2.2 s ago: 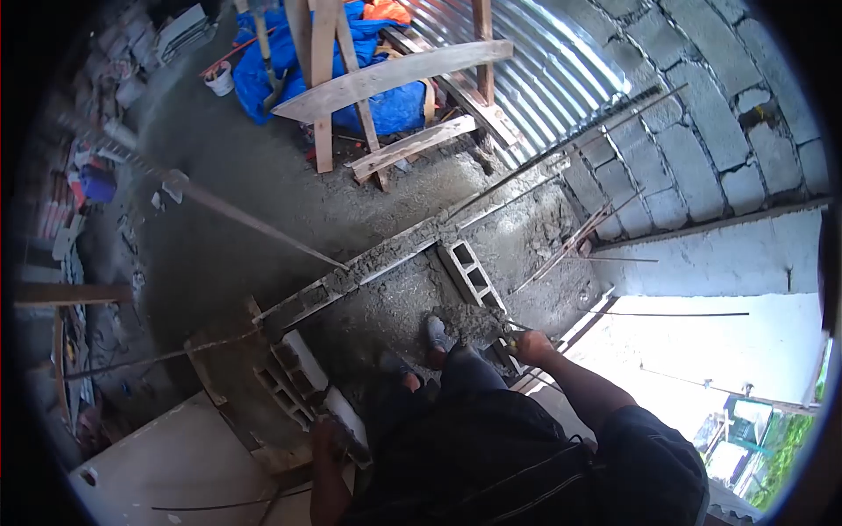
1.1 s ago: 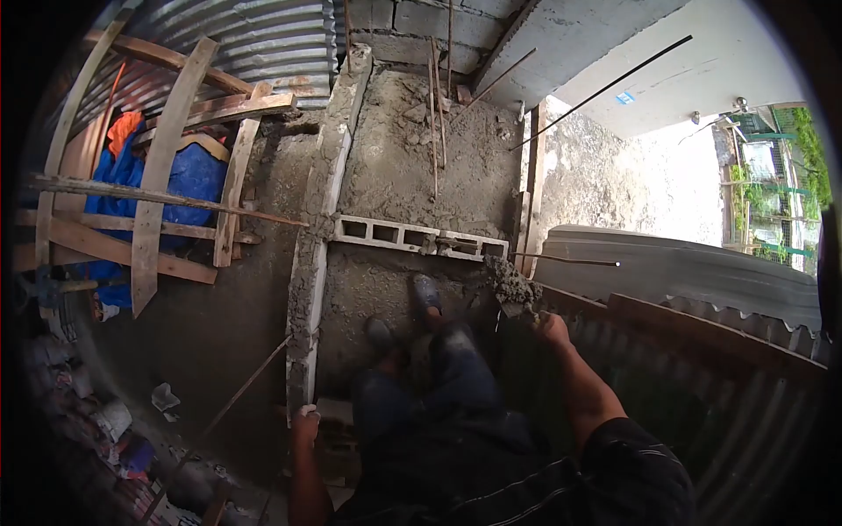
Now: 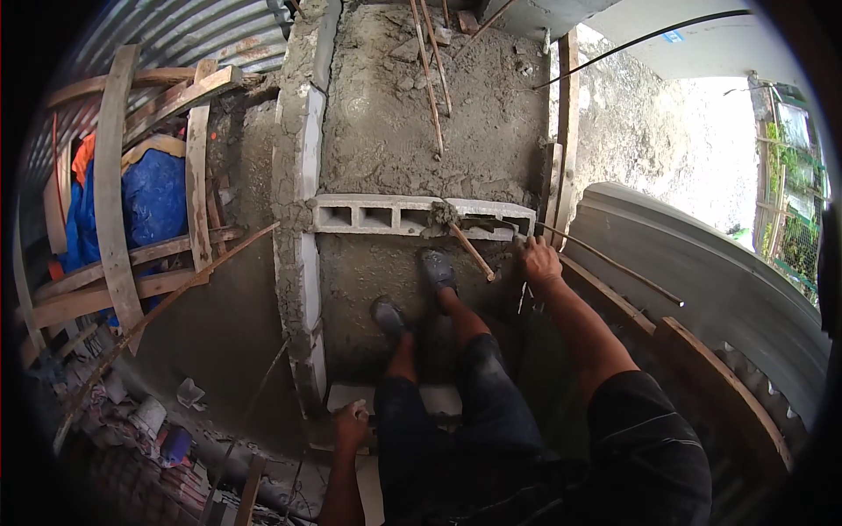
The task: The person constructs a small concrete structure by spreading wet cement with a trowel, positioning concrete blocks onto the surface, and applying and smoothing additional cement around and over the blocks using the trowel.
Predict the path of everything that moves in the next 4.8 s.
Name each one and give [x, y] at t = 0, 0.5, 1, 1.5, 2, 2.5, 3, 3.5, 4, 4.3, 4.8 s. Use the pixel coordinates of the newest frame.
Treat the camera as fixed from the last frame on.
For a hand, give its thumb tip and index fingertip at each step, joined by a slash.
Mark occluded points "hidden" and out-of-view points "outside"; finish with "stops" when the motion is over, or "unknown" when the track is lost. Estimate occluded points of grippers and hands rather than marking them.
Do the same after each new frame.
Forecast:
pointed steel trowel with yellow handle: [505, 231] [484, 222] [481, 230] [482, 231] [478, 240] [494, 244] [554, 354] [528, 369] [368, 358] [317, 408] [308, 446]
left hand: [365, 412]/[362, 400] [385, 381]/[379, 364] [490, 273]/[482, 255] [484, 269]/[482, 257] [435, 336]/[419, 307] [373, 419]/[357, 402] [339, 472]/[330, 453] [337, 509]/[340, 494] [386, 503]/[387, 493] [431, 481]/[431, 472] [424, 466]/[426, 459]
right hand: [527, 259]/[522, 243] [507, 244]/[503, 236] [504, 270]/[507, 254] [495, 271]/[499, 256] [493, 271]/[495, 268] [501, 280]/[504, 277] [572, 388]/[577, 379] [547, 403]/[565, 381] [409, 372]/[445, 357] [337, 422]/[356, 402] [308, 449]/[300, 439]

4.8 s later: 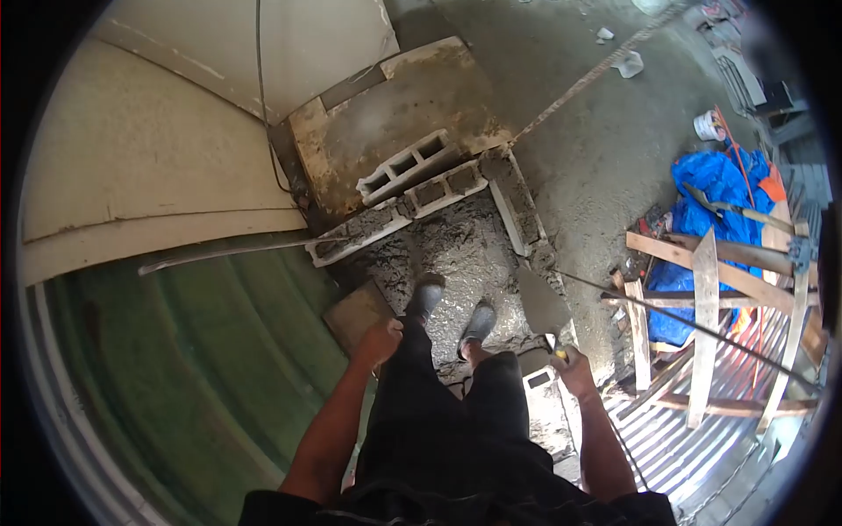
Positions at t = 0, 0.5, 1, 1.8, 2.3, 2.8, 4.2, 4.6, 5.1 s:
pointed steel trowel with yellow handle: [546, 312] [511, 292] [522, 287] [399, 282] [452, 261] [457, 229] [548, 347] [554, 400] [489, 445]
left hand: [405, 335]/[404, 331] [490, 429]/[500, 421] [528, 435]/[536, 432] [499, 371]/[501, 370] [493, 347]/[489, 351] [496, 348]/[492, 354] [429, 267]/[429, 266] [430, 223]/[429, 225] [484, 246]/[479, 243]
right hand: [552, 358]/[559, 357] [532, 326]/[542, 322] [538, 332]/[549, 330] [419, 283]/[424, 283] [472, 265]/[473, 262] [467, 231]/[467, 229] [557, 382]/[566, 383] [540, 435]/[540, 438] [470, 462]/[462, 465]

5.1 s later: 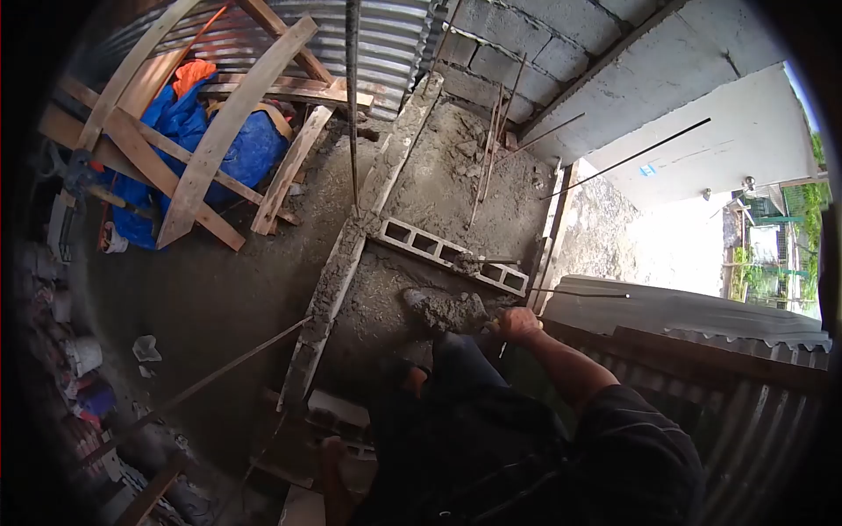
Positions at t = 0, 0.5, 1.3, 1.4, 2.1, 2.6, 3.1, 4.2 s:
pointed steel trowel with yellow handle: [463, 316] [530, 299] [545, 281] [541, 299] [362, 319] [362, 402] [426, 401] [373, 383]
left hand: [337, 438]/[339, 436] [343, 378]/[343, 375] [369, 383]/[370, 381] [367, 386]/[369, 383] [387, 453]/[388, 448] [432, 400]/[432, 417] [442, 398]/[442, 408] [435, 406]/[436, 412]
right hand: [489, 327]/[501, 317] [544, 313]/[553, 314] [546, 301]/[551, 302] [550, 308]/[553, 306] [391, 318]/[395, 302] [360, 393]/[358, 379] [418, 394]/[415, 386] [368, 380]/[365, 370]

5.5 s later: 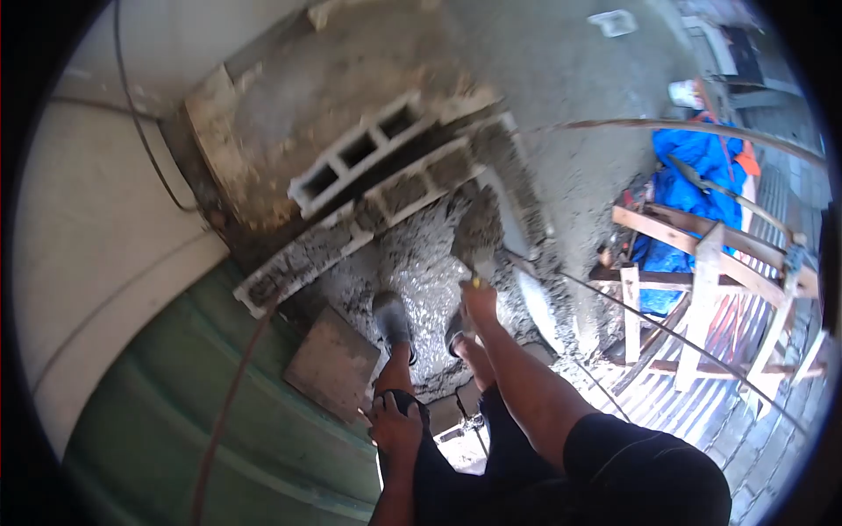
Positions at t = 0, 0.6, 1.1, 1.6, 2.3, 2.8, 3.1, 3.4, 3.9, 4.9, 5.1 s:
pointed steel trowel with yellow handle: [476, 245] [610, 421] [557, 471] [460, 496] [429, 474] [426, 484] [449, 481] [447, 495] [494, 469] [530, 337] [441, 300]
left hand: [413, 407]/[388, 395] [405, 396]/[394, 367] [496, 347]/[474, 325] [606, 390]/[600, 363] [574, 418]/[569, 395] [573, 416]/[569, 393] [573, 393]/[567, 370] [597, 383]/[590, 365] [509, 295]/[495, 277] [451, 374]/[442, 350] [455, 381]/[448, 366]
right hand: [462, 280]/[465, 287] [604, 462]/[602, 450] [534, 498]/[522, 501] [445, 503]/[434, 500] [430, 470]/[427, 467] [429, 478]/[423, 474] [449, 476]/[441, 474] [441, 501]/[432, 498] [466, 495]/[468, 489] [545, 371]/[550, 369] [463, 318]/[473, 319]

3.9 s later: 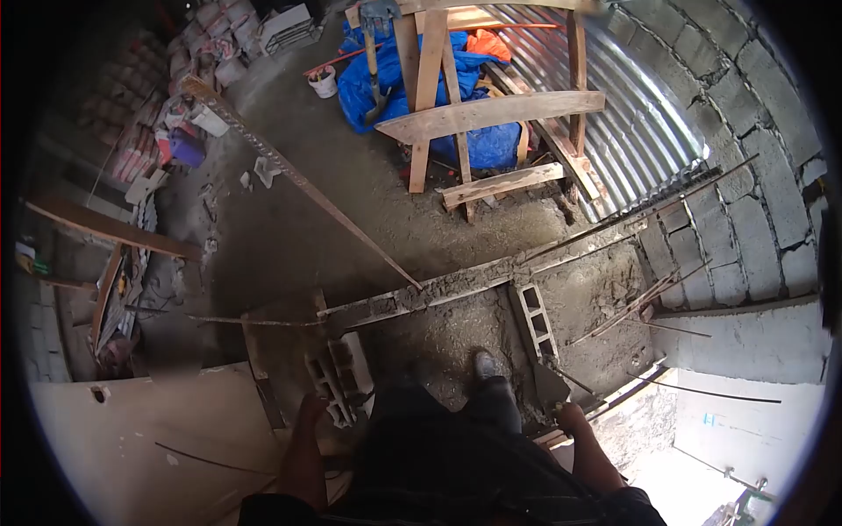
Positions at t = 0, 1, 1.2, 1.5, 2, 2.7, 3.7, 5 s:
pointed steel trowel with yellow handle: [553, 389] [407, 360] [403, 383] [402, 391] [406, 363] [405, 336] [402, 351] [526, 414]
left hand: [331, 400]/[331, 398] [412, 409]/[405, 405] [447, 398]/[445, 394] [451, 386]/[453, 383] [449, 385]/[451, 379] [446, 384]/[447, 379] [412, 409]/[413, 404] [346, 361]/[349, 361]
right hand: [555, 424]/[557, 418] [421, 363]/[432, 352] [410, 379]/[420, 369] [408, 383]/[413, 375] [414, 358]/[417, 355] [405, 342]/[412, 335] [419, 359]/[428, 347] [513, 442]/[517, 448]

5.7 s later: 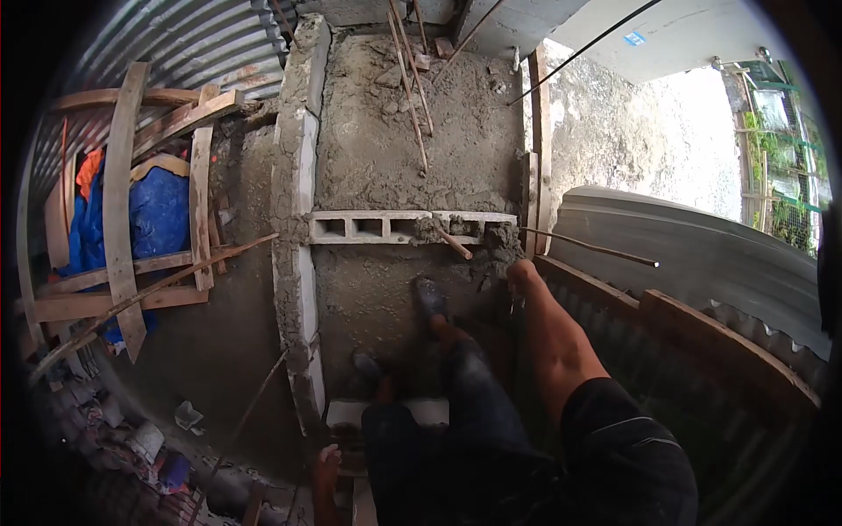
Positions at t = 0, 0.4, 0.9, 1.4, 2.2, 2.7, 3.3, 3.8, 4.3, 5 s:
pointed steel trowel with yellow handle: [505, 250] [531, 258] [529, 253] [506, 248] [450, 310] [416, 270] [357, 318] [368, 394] [368, 358] [375, 339]
left hand: [335, 455]/[336, 447] [357, 447]/[355, 438] [355, 435]/[354, 426] [357, 434]/[356, 425] [364, 428]/[344, 415] [409, 380]/[405, 370] [409, 379]/[413, 376] [367, 386]/[369, 387] [382, 349]/[384, 352] [379, 362]/[375, 353]
right hand: [505, 288]/[508, 288] [529, 286]/[532, 286] [533, 279]/[534, 280] [513, 277]/[515, 277] [468, 337]/[478, 328] [432, 286]/[438, 278] [375, 322]/[381, 313] [375, 387]/[374, 376] [412, 339]/[417, 330] [392, 361]/[399, 358]

